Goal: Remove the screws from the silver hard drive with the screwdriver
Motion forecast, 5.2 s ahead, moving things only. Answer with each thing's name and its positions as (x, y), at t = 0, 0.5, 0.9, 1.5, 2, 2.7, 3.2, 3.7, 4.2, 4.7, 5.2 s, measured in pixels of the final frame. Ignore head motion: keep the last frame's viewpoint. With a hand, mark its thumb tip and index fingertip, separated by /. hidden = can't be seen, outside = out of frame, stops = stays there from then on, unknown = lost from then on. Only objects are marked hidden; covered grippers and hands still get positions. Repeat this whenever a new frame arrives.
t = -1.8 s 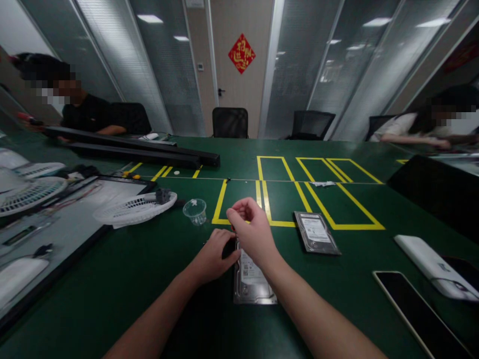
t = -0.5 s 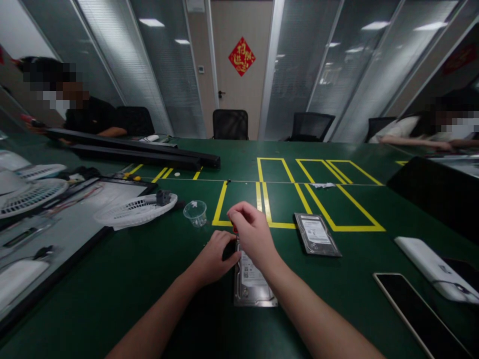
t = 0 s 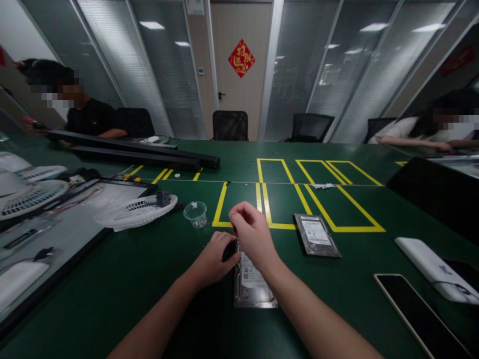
right hand: (232, 215)/(232, 219) (231, 214)/(233, 217) (228, 214)/(227, 220) (227, 216)/(227, 222) (221, 219)/(224, 221) (223, 220)/(224, 219) (227, 217)/(226, 221) (226, 217)/(228, 217) (225, 218)/(225, 222) (225, 219)/(226, 221) (222, 222)/(226, 223)

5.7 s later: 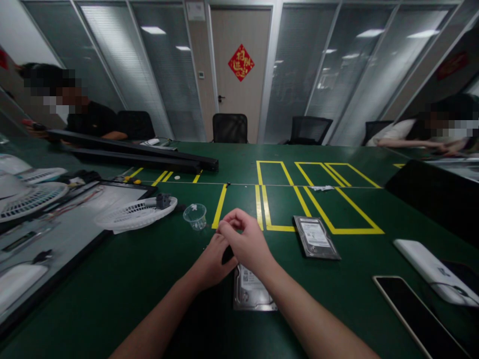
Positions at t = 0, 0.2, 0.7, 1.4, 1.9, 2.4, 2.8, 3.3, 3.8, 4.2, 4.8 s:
left hand: (236, 255)/(241, 237) (237, 256)/(240, 245) (237, 256)/(238, 248) (237, 256)/(238, 247) (238, 257)/(240, 244) stops
right hand: (220, 224)/(223, 226) (225, 217)/(228, 222) (225, 215)/(228, 219) (227, 218)/(228, 221) (231, 213)/(232, 218) (232, 212)/(234, 216) (233, 211)/(237, 214) (233, 209)/(234, 216) (234, 209)/(235, 214) (232, 209)/(232, 217) (234, 210)/(233, 218)

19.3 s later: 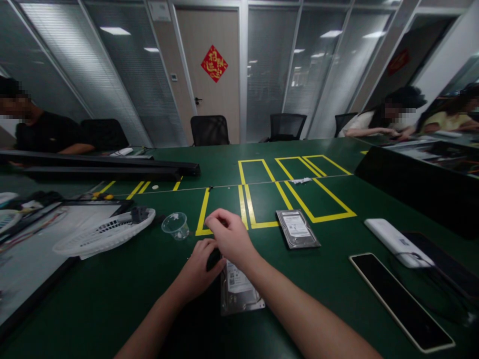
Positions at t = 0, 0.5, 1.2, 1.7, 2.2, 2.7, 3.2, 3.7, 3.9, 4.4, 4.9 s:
left hand: (223, 258)/(225, 247) (223, 259)/(225, 247) (224, 258)/(225, 246) (222, 259)/(225, 247) (223, 258)/(225, 247) (224, 258)/(226, 245) (223, 258)/(224, 248) (219, 259)/(225, 260) (216, 253)/(219, 255) (217, 256)/(220, 258) (221, 258)/(222, 246)

